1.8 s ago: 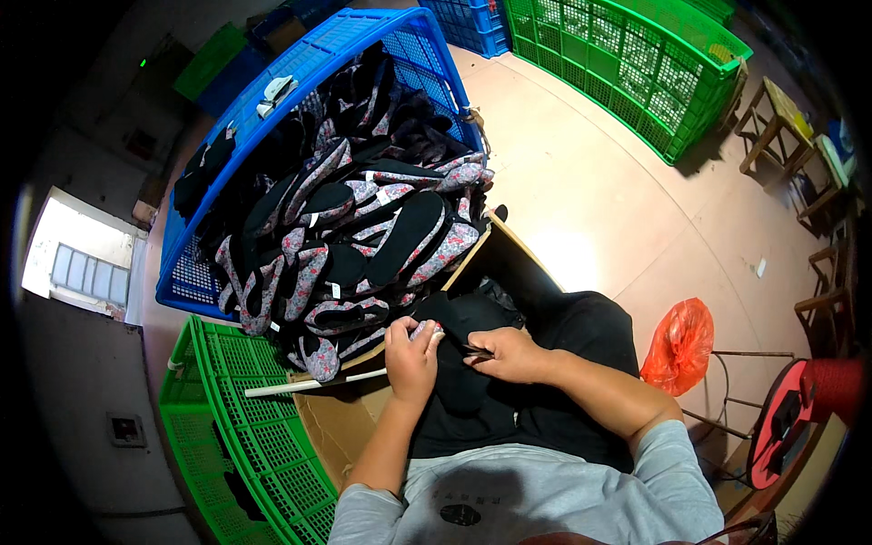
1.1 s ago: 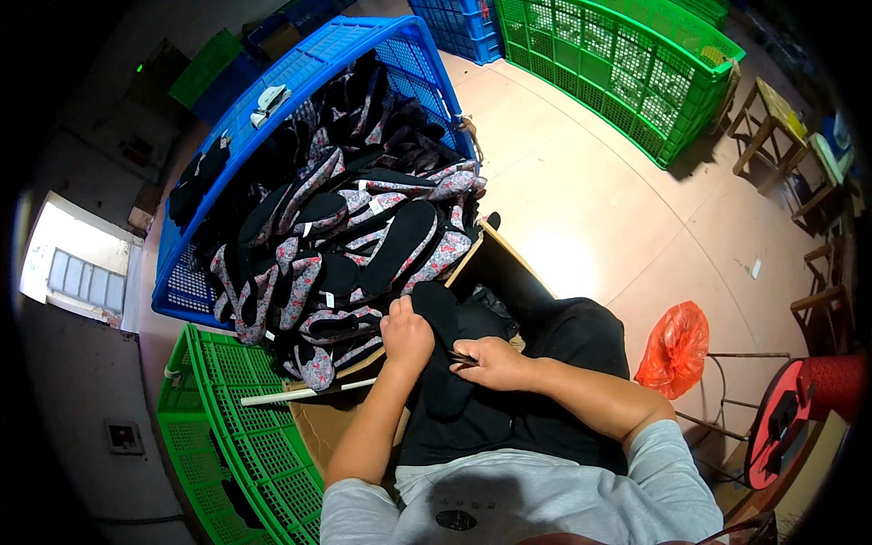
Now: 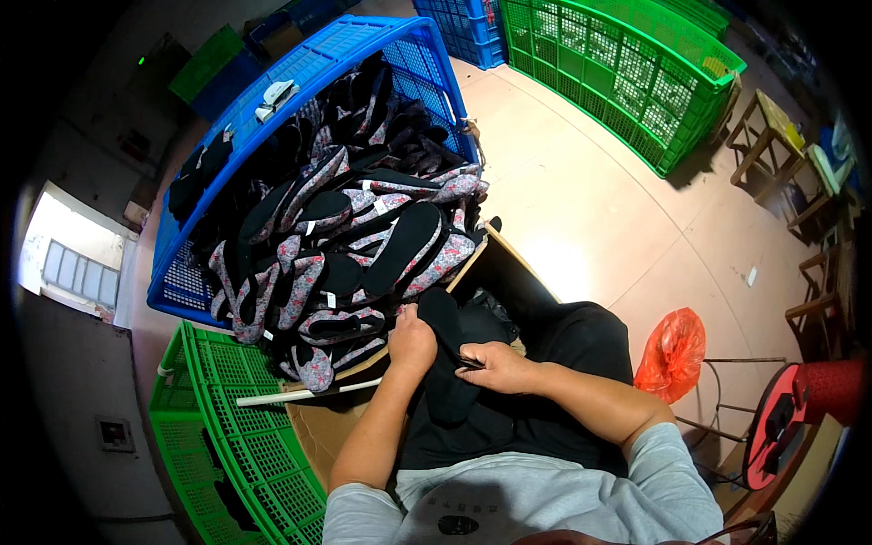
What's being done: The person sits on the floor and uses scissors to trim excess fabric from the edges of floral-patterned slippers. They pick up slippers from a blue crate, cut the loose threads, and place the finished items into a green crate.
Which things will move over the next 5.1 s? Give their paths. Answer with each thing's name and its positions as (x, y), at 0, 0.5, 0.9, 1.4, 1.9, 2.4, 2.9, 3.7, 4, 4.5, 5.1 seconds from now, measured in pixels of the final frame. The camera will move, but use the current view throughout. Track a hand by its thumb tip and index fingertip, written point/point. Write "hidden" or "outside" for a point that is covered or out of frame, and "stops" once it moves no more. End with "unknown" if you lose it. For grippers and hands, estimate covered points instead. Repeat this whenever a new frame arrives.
black slipper with floral lining: (446, 356) (446, 355) (447, 356) (447, 357) (437, 364) (436, 378) (428, 380) (445, 367) (412, 366) (426, 365) (454, 341)
small black thread scissors: (470, 361) (470, 360) (473, 359) (484, 361) (502, 336) (490, 335) (504, 367) (528, 318) (517, 310) (515, 313) (553, 299)
left hand: (423, 329)/(415, 311) (422, 328)/(417, 321) (421, 330)/(417, 324) (417, 352)/(418, 346) (362, 351)/(381, 322) (379, 355)/(376, 328) (376, 345)/(378, 336) (382, 342)/(364, 333) (353, 379)/(317, 350) (378, 398)/(351, 370) (369, 349)/(390, 333)
right hand: (459, 376)/(475, 366) (459, 375)/(475, 364) (460, 373)/(477, 363) (471, 373)/(486, 367) (482, 356)/(492, 354) (477, 359)/(484, 352) (488, 374)/(484, 372) (508, 318)/(504, 315) (502, 312)/(492, 314) (505, 315)/(493, 333) (542, 291)/(526, 300)

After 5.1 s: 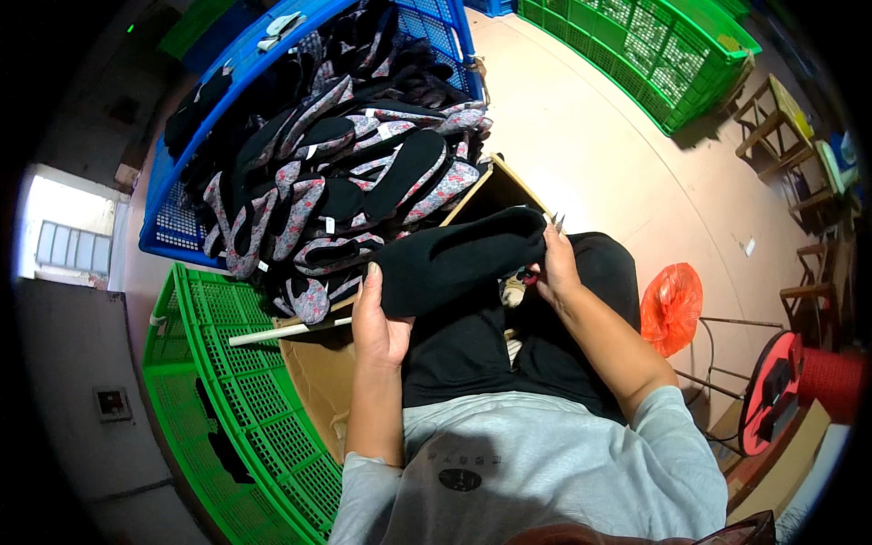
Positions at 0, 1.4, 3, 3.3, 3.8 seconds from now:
floral-patterned slipper: (309, 300) (309, 300) (437, 347) (456, 346) (460, 349)
small black thread scissors: (559, 225) (558, 224) (503, 253) (509, 261) (507, 265)
left hand: (369, 265)/(392, 249) (294, 324)/(292, 327) (471, 278)/(463, 251) (449, 262)/(454, 258) (457, 290)/(460, 291)
right hand: (548, 216)/(531, 224) (545, 217)/(533, 222) (491, 259)/(483, 256) (491, 273)/(486, 274) (491, 284)/(484, 278)

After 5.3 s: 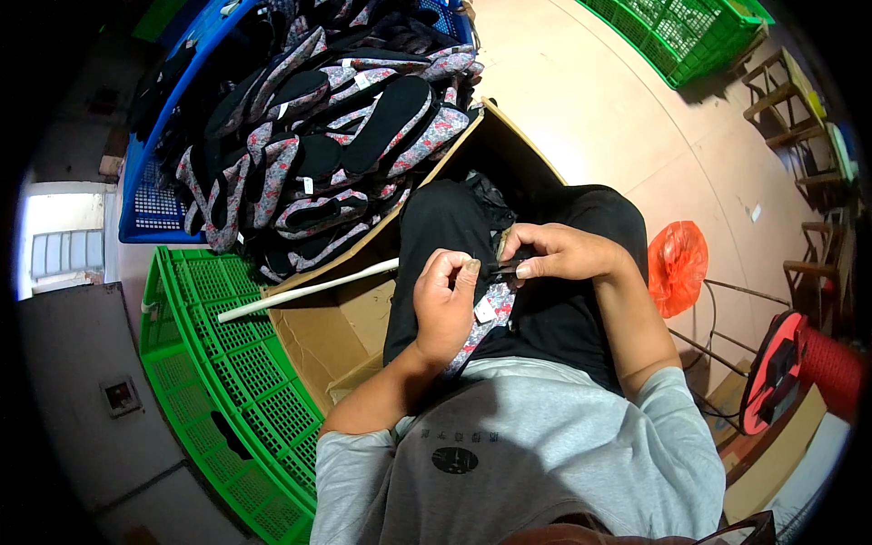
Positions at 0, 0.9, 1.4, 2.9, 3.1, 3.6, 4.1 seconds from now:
floral-patterned slipper: (484, 320) (492, 323) (492, 323) (456, 324) (455, 323) (456, 301) (452, 292)
small black thread scissors: (504, 268) (507, 282) (507, 281) (504, 240) (500, 239) (505, 217) (513, 210)
left hand: (475, 262)/(471, 271) (492, 267)/(488, 273) (490, 264)/(486, 270) (474, 277)/(451, 230) (479, 291)/(466, 240) (474, 260)/(468, 223) (458, 250)/(451, 215)
right hand: (520, 274)/(510, 264) (521, 291)/(517, 279) (520, 289)/(517, 281) (499, 271)/(499, 254) (494, 266)/(493, 251) (492, 228)/(500, 230) (496, 215)/(505, 224)

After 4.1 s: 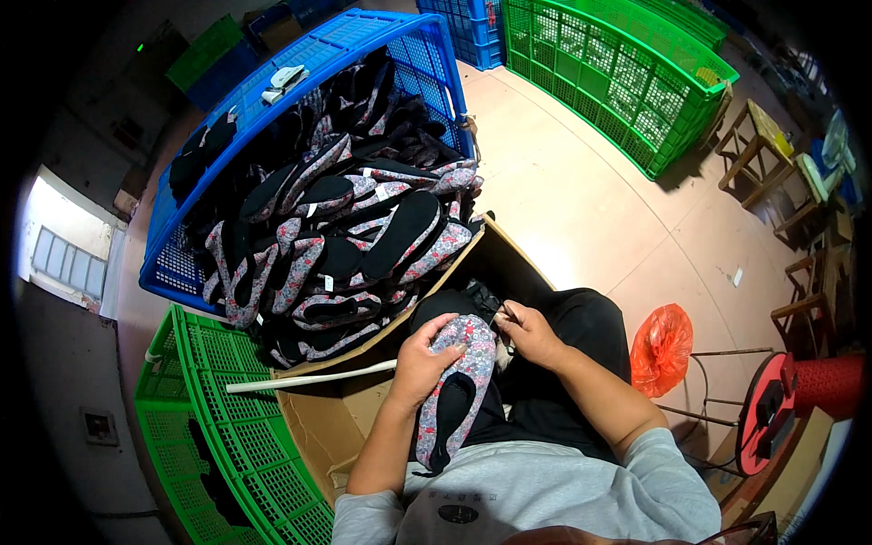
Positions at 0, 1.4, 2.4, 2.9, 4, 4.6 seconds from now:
small black thread scissors: (510, 315) (518, 308) (502, 324) (476, 337) stops
left hand: (464, 349)/(457, 320) (444, 337)/(443, 309) (432, 327)/(436, 304) (426, 327)/(432, 306) stops
right hand: (495, 319)/(502, 327) (501, 309)/(502, 320) (484, 328)/(488, 339) (483, 332)/(478, 331) (476, 340)/(471, 336) (475, 339)/(470, 335)

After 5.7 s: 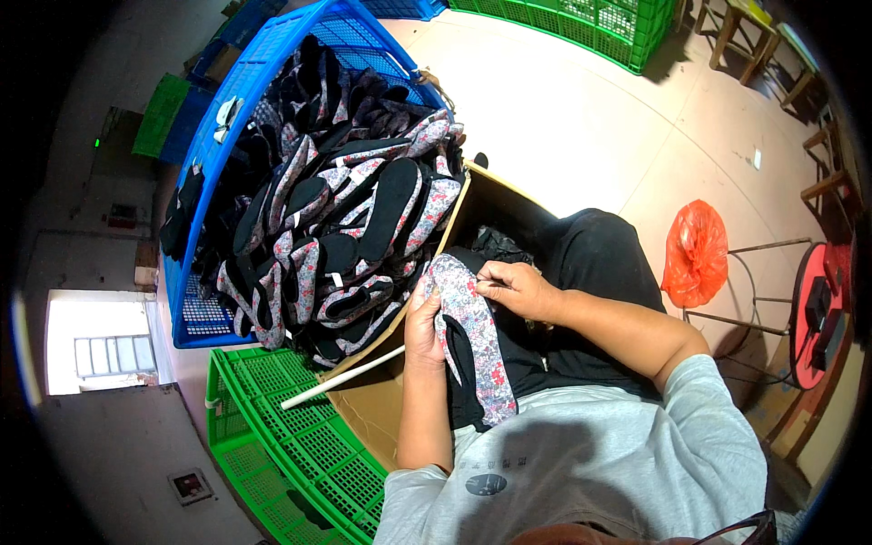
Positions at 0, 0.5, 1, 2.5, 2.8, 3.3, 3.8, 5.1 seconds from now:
floral-patterned slipper: (474, 338) (468, 337) (460, 336) (479, 358) (480, 357) (482, 359) (475, 363) (473, 362)
small black thread scissors: (486, 281) (526, 233) (515, 239) (496, 263) (502, 258) (512, 238) (530, 227) (486, 287)
left hand: (441, 289)/(443, 266) (423, 293)/(429, 270) (402, 295)/(416, 280) (445, 366)/(447, 362) (469, 314)/(469, 300) (492, 298)/(486, 288) (488, 289)/(478, 289) (484, 271)/(481, 278)
right hand: (477, 291)/(481, 289) (506, 233)/(508, 250) (499, 244)/(496, 247) (484, 272)/(482, 276) (488, 271)/(490, 271) (492, 252)/(495, 252) (506, 242)/(504, 241) (495, 288)/(498, 294)

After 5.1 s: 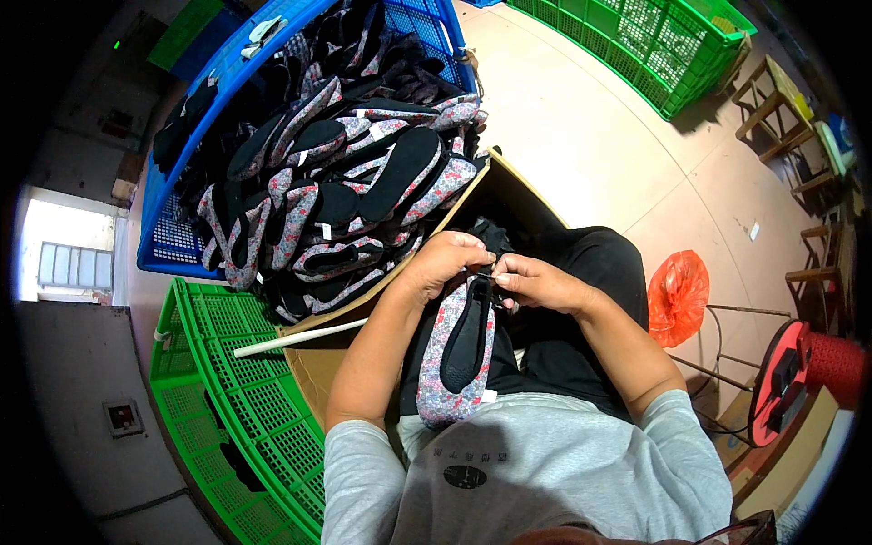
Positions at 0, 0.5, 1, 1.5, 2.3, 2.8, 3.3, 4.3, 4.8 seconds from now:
floral-patterned slipper: (458, 347) (457, 349) (457, 349) (456, 349) (456, 349) (458, 359) (463, 348) (467, 376) (472, 369)
small black thread scissors: (488, 275) (488, 275) (489, 275) (491, 273) (496, 263) (499, 273) (490, 260) (513, 313) hidden
left hand: (490, 259)/(485, 265) (494, 258)/(491, 264) (493, 258)/(491, 263) (494, 254)/(491, 260) (475, 251)/(481, 240) (467, 320)/(462, 260) (458, 289)/(448, 260) (456, 342)/(465, 328) (455, 344)/(485, 334)
right hand: (498, 278)/(498, 285) (497, 278)/(499, 284) (498, 276)/(502, 285) (499, 274)/(504, 282) (506, 264)/(506, 274) (486, 298)/(491, 265) (489, 291)/(491, 251) (512, 345)/(503, 339) (471, 321)/(463, 319)

